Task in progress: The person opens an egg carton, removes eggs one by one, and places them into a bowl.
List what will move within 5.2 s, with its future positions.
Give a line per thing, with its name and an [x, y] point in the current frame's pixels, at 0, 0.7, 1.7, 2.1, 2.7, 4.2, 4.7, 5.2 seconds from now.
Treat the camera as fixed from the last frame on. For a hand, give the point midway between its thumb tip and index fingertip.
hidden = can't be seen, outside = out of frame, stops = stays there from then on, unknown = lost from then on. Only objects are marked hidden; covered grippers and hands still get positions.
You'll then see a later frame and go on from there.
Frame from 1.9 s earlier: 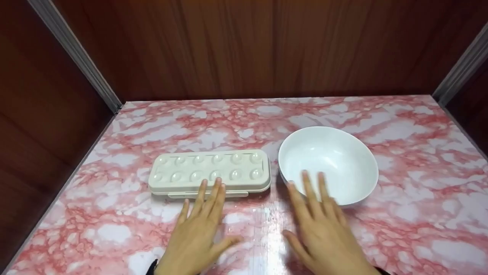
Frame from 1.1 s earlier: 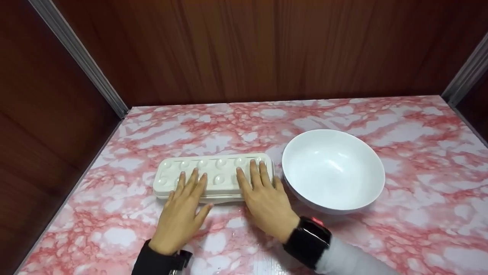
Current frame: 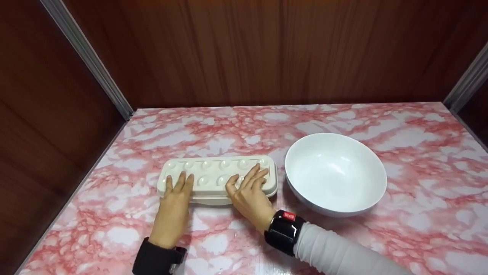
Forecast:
left hand: [189, 184] [190, 184] [192, 172] [191, 176] [191, 183] [176, 166] [181, 148] [188, 138]
right hand: [245, 176] [241, 180] [241, 180] [240, 180] [240, 190] [243, 168] [240, 153] [239, 138]

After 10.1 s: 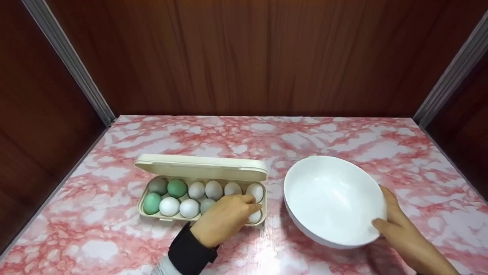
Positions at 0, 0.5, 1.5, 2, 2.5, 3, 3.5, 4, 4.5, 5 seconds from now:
large white bowl: [335, 202] [344, 213] [344, 213] [344, 214] [344, 215] [344, 215] [346, 216] [347, 224] [344, 228] [343, 228]
white egg: [254, 215] [253, 215] [251, 212] [254, 206] [270, 199] [295, 183] [332, 177] [362, 191] [355, 210] [340, 220]
left hand: [256, 211] [257, 209] [256, 210] [259, 205] [277, 198] [304, 184] [341, 176] [370, 191] [357, 210] [346, 217]
right hand: [379, 201] [390, 213] [389, 212] [390, 212] [390, 213] [390, 213] [391, 214] [390, 221] stops

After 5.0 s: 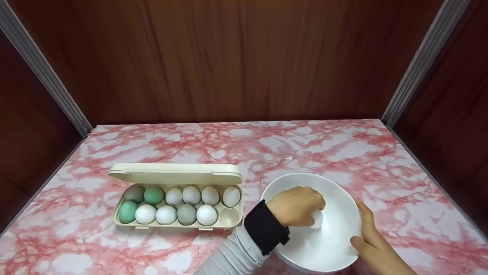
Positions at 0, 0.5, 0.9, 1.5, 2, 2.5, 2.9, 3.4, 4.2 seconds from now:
left hand: [317, 213] [307, 213] [312, 211] [310, 194] [274, 198] [253, 198] [244, 195] [237, 197] [234, 195]

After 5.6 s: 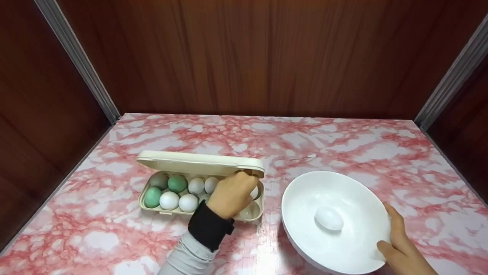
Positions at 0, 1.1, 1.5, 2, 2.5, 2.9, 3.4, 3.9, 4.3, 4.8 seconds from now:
white egg: [252, 192] [257, 196] [261, 196] [270, 192] [281, 188] [296, 186] [323, 193] [347, 215] [348, 230] [344, 233]
left hand: [253, 190] [257, 191] [260, 193] [269, 190] [280, 187] [296, 183] [323, 190] [345, 212] [345, 227] [340, 230]

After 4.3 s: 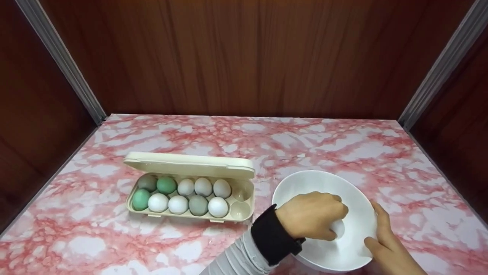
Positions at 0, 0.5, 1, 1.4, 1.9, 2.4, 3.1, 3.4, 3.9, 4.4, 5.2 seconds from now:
white egg: [335, 228] [334, 230] [322, 230] [316, 230] [314, 230] [308, 234] stops
left hand: [333, 225] [329, 227] [322, 226] [318, 223] [314, 219] [322, 209] [296, 197] [280, 196] [255, 197] [232, 197] [220, 205]

